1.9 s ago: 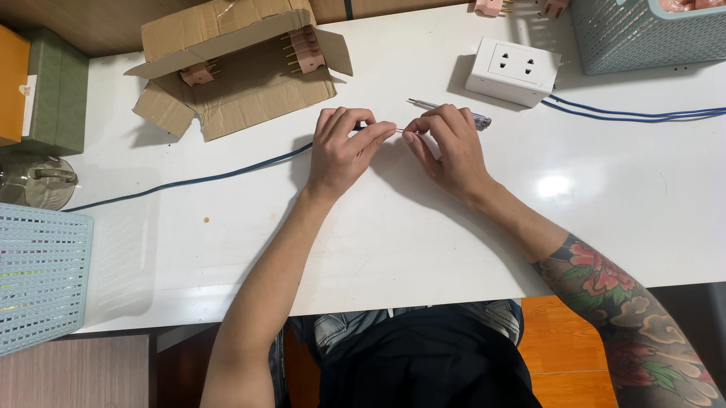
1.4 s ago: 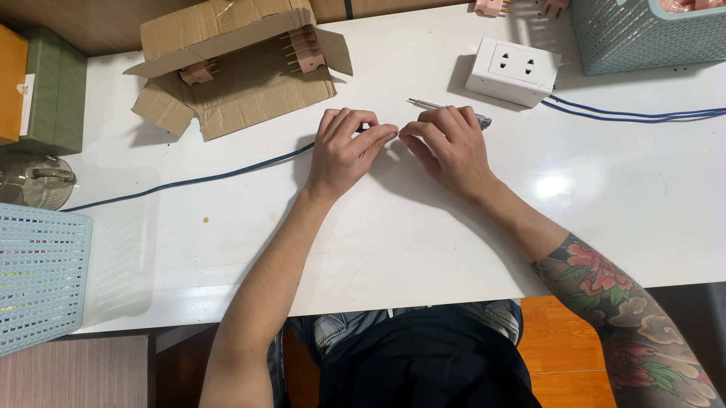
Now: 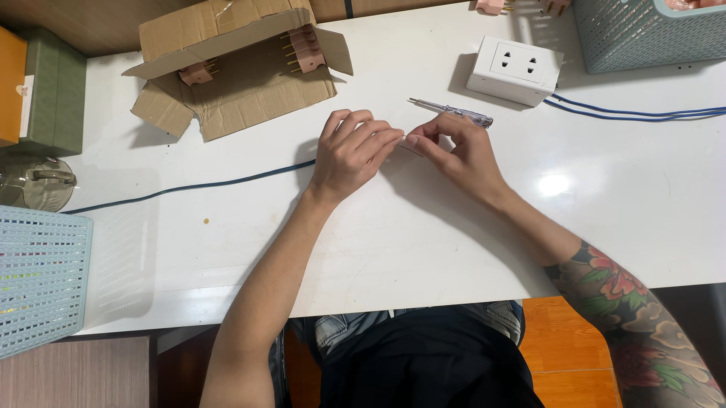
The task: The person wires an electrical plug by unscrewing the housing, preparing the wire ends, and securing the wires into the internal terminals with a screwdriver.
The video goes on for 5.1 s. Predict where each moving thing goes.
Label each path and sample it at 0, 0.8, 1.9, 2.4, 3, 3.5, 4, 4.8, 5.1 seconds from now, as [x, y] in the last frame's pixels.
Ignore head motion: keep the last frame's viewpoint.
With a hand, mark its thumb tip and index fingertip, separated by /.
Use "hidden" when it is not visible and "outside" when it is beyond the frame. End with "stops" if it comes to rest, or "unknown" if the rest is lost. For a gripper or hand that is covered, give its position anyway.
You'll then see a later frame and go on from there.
left hand: [398, 135]/[400, 134] [401, 140]/[404, 138] [404, 142]/[408, 139] [404, 141]/[408, 138] [405, 144]/[407, 141] [406, 147]/[410, 142] [409, 152]/[407, 139] [405, 152]/[398, 147] [401, 142]/[395, 138]
right hand: [410, 137]/[412, 140] [416, 136]/[422, 136] [422, 137]/[424, 130] [419, 135]/[422, 132] [423, 136]/[423, 132] [418, 145]/[420, 140] [420, 142]/[423, 139] [427, 133]/[426, 123] [426, 136]/[426, 122]

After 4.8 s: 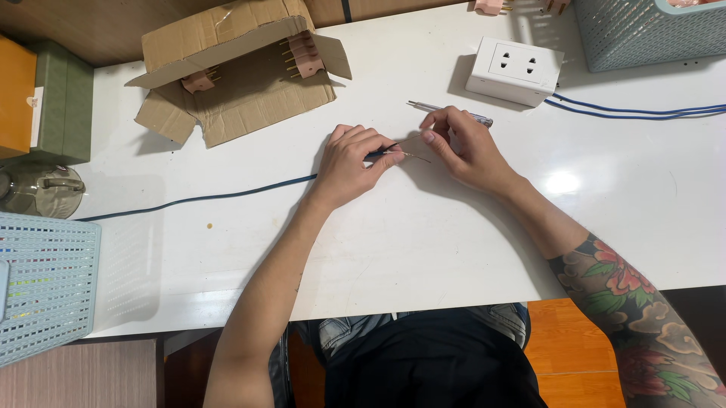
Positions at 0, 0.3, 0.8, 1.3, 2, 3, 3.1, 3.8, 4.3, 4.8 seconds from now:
left hand: [404, 156]/[397, 150] [400, 146]/[393, 141] [402, 148]/[398, 139] [405, 151]/[400, 146] [405, 147]/[405, 141] [404, 149]/[402, 145] [403, 149]/[403, 144] [402, 149]/[400, 144] [402, 147]/[399, 142] [405, 151]/[399, 130]
right hand: [425, 136]/[424, 126] [424, 139]/[424, 125] [417, 143]/[423, 141] [416, 143]/[422, 142] [418, 136]/[419, 138] [418, 142]/[424, 140] [416, 144]/[420, 143] [420, 140]/[425, 136] [419, 141]/[420, 136] [425, 135]/[426, 132]

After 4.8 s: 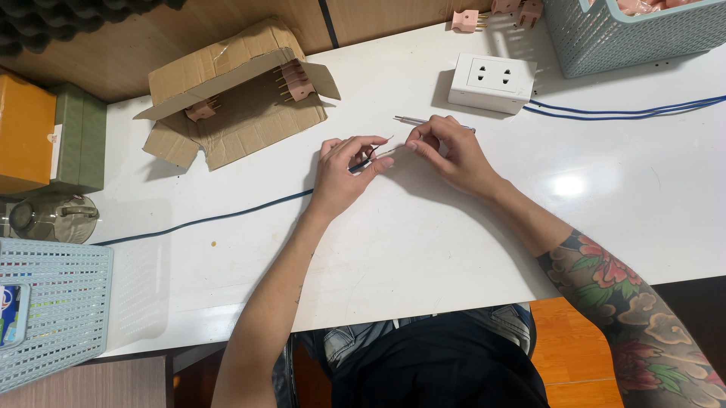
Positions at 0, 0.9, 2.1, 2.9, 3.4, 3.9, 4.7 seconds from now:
left hand: [392, 162]/[385, 143] [350, 136]/[347, 120] [348, 135]/[342, 130] [358, 143]/[356, 137] [357, 142]/[355, 140] [356, 142]/[355, 135] [349, 141]/[349, 135]
right hand: [410, 146]/[411, 143] [429, 120]/[425, 119] [421, 124]/[416, 120] [375, 133]/[382, 129] [385, 129]/[395, 103] [382, 137]/[382, 130] [389, 135]/[394, 133]

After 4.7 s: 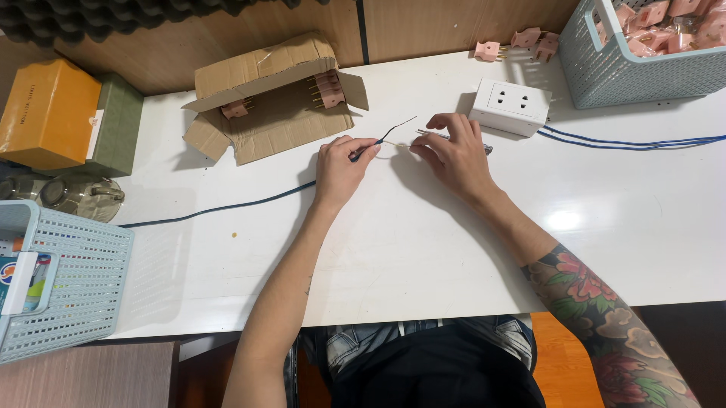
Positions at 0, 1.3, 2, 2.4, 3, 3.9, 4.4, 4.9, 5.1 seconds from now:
pink two-pin plug: [488, 51] [488, 51] [488, 51] [489, 51] [478, 67] [450, 161] [429, 158] [416, 170] [412, 168]
clear-handled tester screwdriver: [448, 138] [448, 138] [448, 138] [448, 138] [448, 138] [448, 138] [461, 139] [475, 138] [494, 154]
left hand: [376, 148]/[376, 143] [407, 140]/[400, 119] [418, 125]/[415, 104] [333, 117]/[337, 97] [362, 124]/[363, 121] [443, 165]/[440, 143] [413, 148]/[433, 139] [398, 153]/[422, 145] [395, 151]/[421, 145]
right hand: [415, 146]/[420, 144] [534, 98]/[531, 95] [573, 76]/[569, 69] [487, 55]/[490, 40] [471, 64]/[478, 61] [447, 175]/[457, 154] [477, 144]/[481, 124] [482, 145]/[488, 131] [491, 155]/[499, 144]

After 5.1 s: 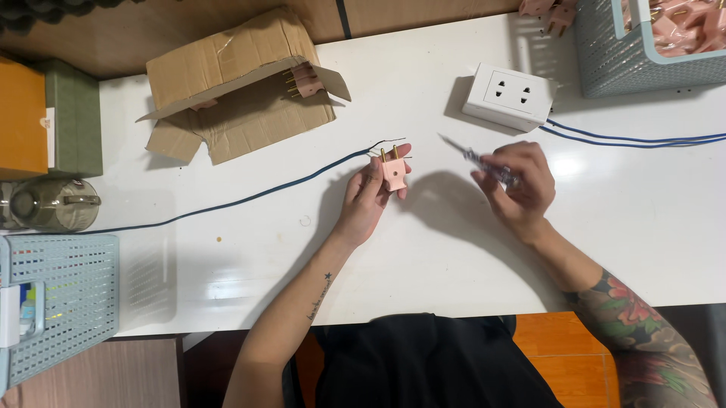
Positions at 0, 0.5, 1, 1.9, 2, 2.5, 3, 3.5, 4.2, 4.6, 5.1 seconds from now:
pink two-pin plug: [395, 172] [402, 177] [404, 177] [421, 179] [419, 178] [421, 181] [417, 177] [419, 179] [421, 180] [422, 180] [427, 179]
clear-handled tester screwdriver: [482, 162] [454, 202] [450, 206] [455, 195] [455, 196] [462, 192] [458, 189] [460, 191] [462, 188] [465, 181] [467, 181]
left hand: [374, 161]/[404, 150] [384, 165]/[411, 154] [385, 168]/[410, 157] [409, 170]/[428, 189] [408, 169]/[429, 183] [410, 173]/[433, 173] [406, 168]/[432, 176] [409, 170]/[431, 172] [409, 171]/[431, 178] [408, 169]/[433, 186] [416, 175]/[434, 190]
right hand: [478, 169]/[487, 157] [462, 211]/[481, 211] [455, 210]/[461, 211] [465, 200]/[473, 197] [465, 198]/[471, 198] [472, 200]/[487, 168] [476, 194]/[490, 167] [469, 209]/[476, 181] [478, 196]/[479, 178] [486, 187]/[502, 153] [480, 193]/[501, 157]

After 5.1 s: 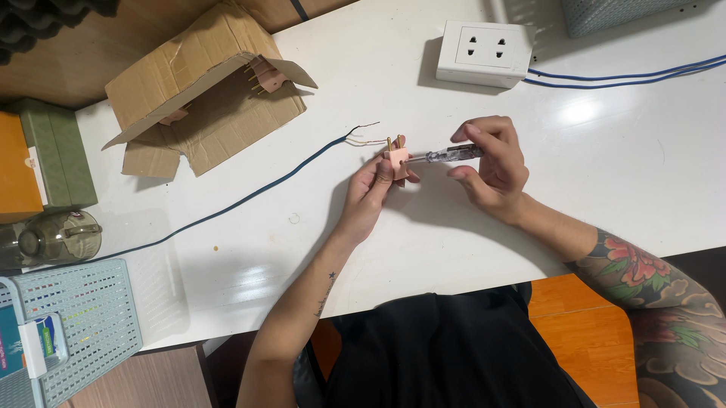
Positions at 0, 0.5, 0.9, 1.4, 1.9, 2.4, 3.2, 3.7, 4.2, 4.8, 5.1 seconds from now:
pink two-pin plug: [398, 161] [396, 159] [396, 160] [395, 157] [370, 140] [331, 136] stops
clear-handled tester screwdriver: [447, 154] [446, 146] [449, 145] [463, 110] [456, 112] [436, 136] [417, 182] [432, 150] [462, 125] [448, 137] [447, 139]
tiny metal nut: hidden hidden hidden hidden [382, 167] [382, 167] [382, 167] [384, 143] [378, 144] stops
left hand: [386, 159]/[409, 171] [386, 157]/[410, 157] [388, 158]/[407, 141] [402, 168]/[393, 143] [375, 154]/[360, 127] [334, 145]/[323, 118] stops
right hand: [456, 167]/[470, 125] [464, 151]/[475, 110] [455, 149]/[465, 109] [485, 93]/[491, 74] [470, 95]/[472, 87] [454, 139]/[457, 118] [430, 187]/[426, 174] [445, 155]/[441, 144] [475, 130]/[472, 120] [465, 139]/[463, 130] [464, 140]/[462, 132]

